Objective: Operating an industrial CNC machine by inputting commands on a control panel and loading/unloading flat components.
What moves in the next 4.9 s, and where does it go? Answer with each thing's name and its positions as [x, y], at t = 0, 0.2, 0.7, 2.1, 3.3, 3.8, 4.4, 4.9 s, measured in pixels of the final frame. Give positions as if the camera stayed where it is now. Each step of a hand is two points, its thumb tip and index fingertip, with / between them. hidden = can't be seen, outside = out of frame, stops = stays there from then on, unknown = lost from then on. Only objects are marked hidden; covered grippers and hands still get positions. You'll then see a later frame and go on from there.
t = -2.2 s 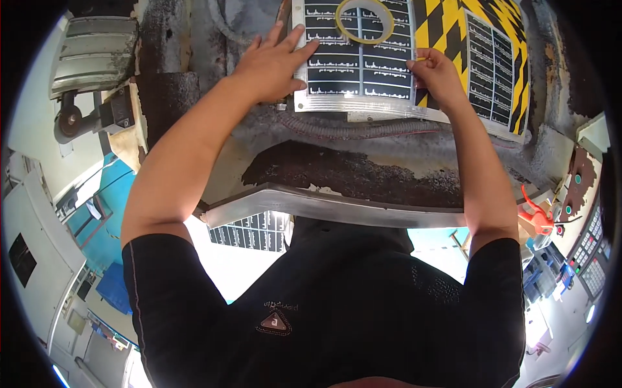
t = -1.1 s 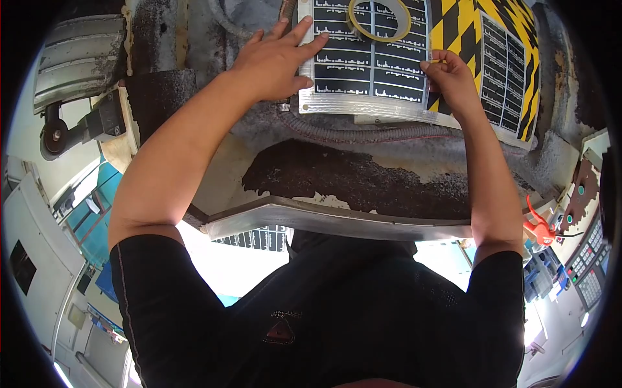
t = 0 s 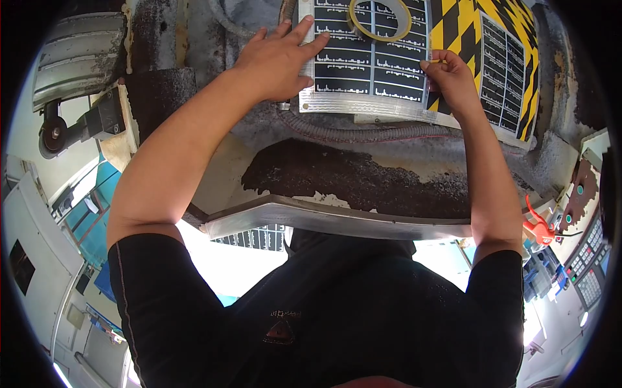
black printed panel sheet: [372, 46] [372, 46] [372, 35] [369, 38] [372, 44] [373, 43] [371, 30] [368, 35]
right hand: [422, 62]/[425, 58] [422, 62]/[425, 59] [421, 63]/[424, 59] [410, 71]/[429, 38] [411, 74]/[428, 40] [412, 74]/[430, 40] [411, 78]/[430, 42] [408, 74]/[426, 38]

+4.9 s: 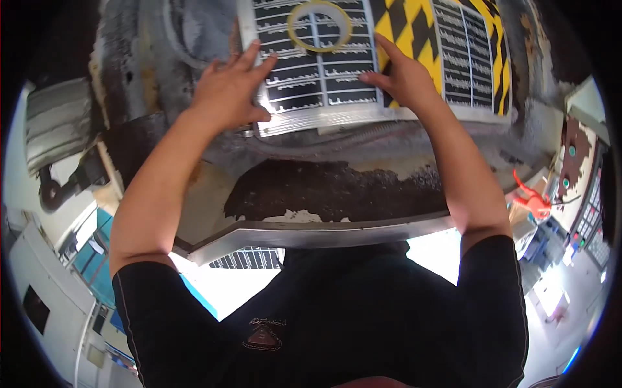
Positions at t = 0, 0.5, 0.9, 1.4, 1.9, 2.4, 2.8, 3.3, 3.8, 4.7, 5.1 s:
roll of yellowish clear tape: [320, 26] [320, 26] [320, 26] [320, 26] [320, 26] [320, 26] [316, 19] [147, 177] [243, 260] hidden hidden
black printed panel sheet: [318, 48] [322, 51] [335, 46] stops
left hand: [260, 114]/[275, 56] [262, 86]/[263, 52] [241, 60]/[224, 61] [259, 177]/[248, 175] [334, 201]/[326, 201] [338, 155]/[322, 137] [310, 49]/[307, 38] [144, 213]/[130, 185] [256, 250]/[242, 246] [304, 201]/[279, 162] [299, 208]/[274, 169]
right hand: [365, 78]/[378, 37] [369, 77]/[378, 40] [377, 70]/[384, 31] [585, 213]/[580, 194] [567, 137]/[570, 135] [540, 139]/[539, 134] [540, 159]/[535, 154] [580, 233]/[572, 226] [585, 207]/[584, 206] [581, 220]/[585, 218] [579, 221]/[582, 218]

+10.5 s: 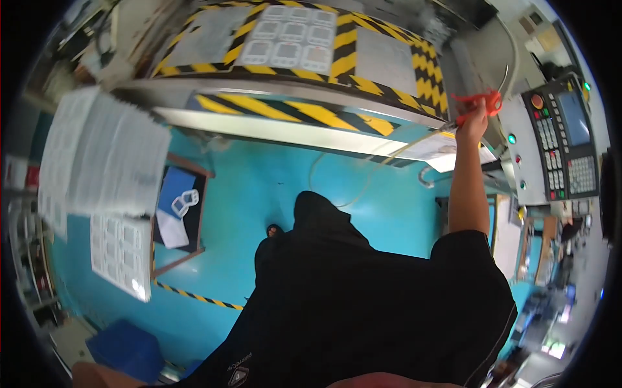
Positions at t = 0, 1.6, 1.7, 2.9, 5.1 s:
orange air blow gun: [481, 103] [297, 38] [304, 38] [329, 37] [347, 46]
clear sheet of nine white faceplates: [291, 39] [291, 39] [291, 39] [293, 33] [69, 119]
right hand: [478, 96]/[470, 94] [301, 44]/[313, 35] [308, 45]/[320, 37] [315, 49]/[327, 50] [343, 45]/[345, 53]

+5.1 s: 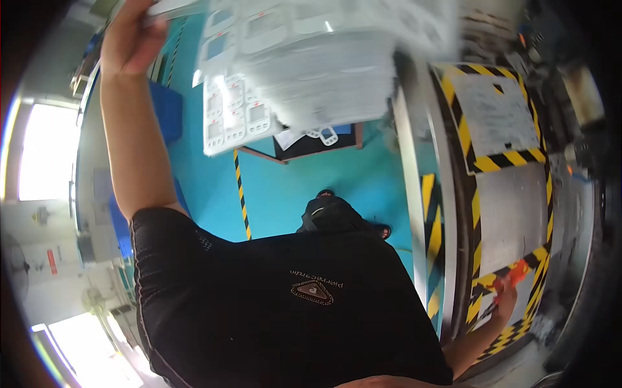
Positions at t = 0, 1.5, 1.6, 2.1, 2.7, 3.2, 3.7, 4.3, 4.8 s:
orange air blow gun: [511, 276] [294, 173] [305, 184] [269, 184] [394, 200] [478, 289] [472, 237] [473, 309] [484, 217]
clear sheet of nine white faceplates: [311, 24] [216, 108] [239, 105] [234, 104] [234, 119] stops
left hand: [141, 5]/outside [194, 138]/[194, 130] [212, 145]/[212, 138] [216, 141]/[214, 138] [203, 89]/[209, 81] [209, 34]/[220, 36] [206, 40]/[215, 43] [228, 45]/[238, 50] [214, 39]/[224, 43]
right hand: [512, 273]/[506, 275] [290, 186]/[306, 188] [301, 195]/[316, 198] [269, 197]/[286, 196] [297, 245]/[321, 233] [460, 291]/[459, 300] [462, 251]/[467, 261] [464, 314]/[465, 325] [490, 232]/[490, 241]

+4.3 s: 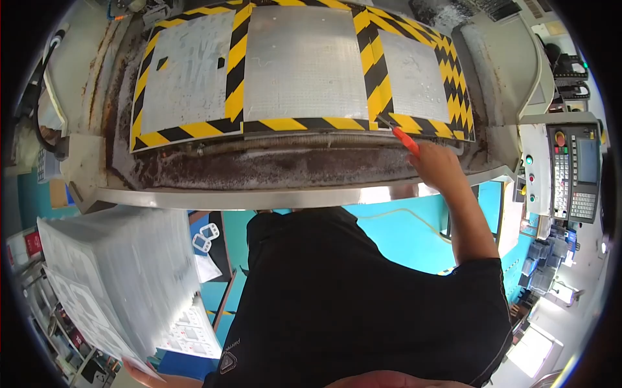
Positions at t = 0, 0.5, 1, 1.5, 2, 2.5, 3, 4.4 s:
orange air blow gun: [405, 140] [302, 104] [335, 31] [340, 149] [340, 73] [414, 85] [475, 187] [475, 187]
clear sheet of nine white faceplates: [83, 306] [83, 306] [83, 306] [83, 306] [83, 296] [47, 272] [286, 85] [320, 83]
left hand: [126, 340]/[129, 328] [121, 346]/[122, 335] [120, 357]/[121, 347] [114, 352]/[116, 344] [112, 355]/[111, 347] [74, 346]/[67, 333] [209, 73]/[212, 60] unknown
right hand: [408, 155]/[422, 152] [321, 98]/[333, 96] [321, 39]/[332, 47] [352, 165]/[364, 158] [346, 92]/[359, 90] [406, 103]/[411, 108] [409, 82]/[400, 79] [368, 91]/[372, 85]

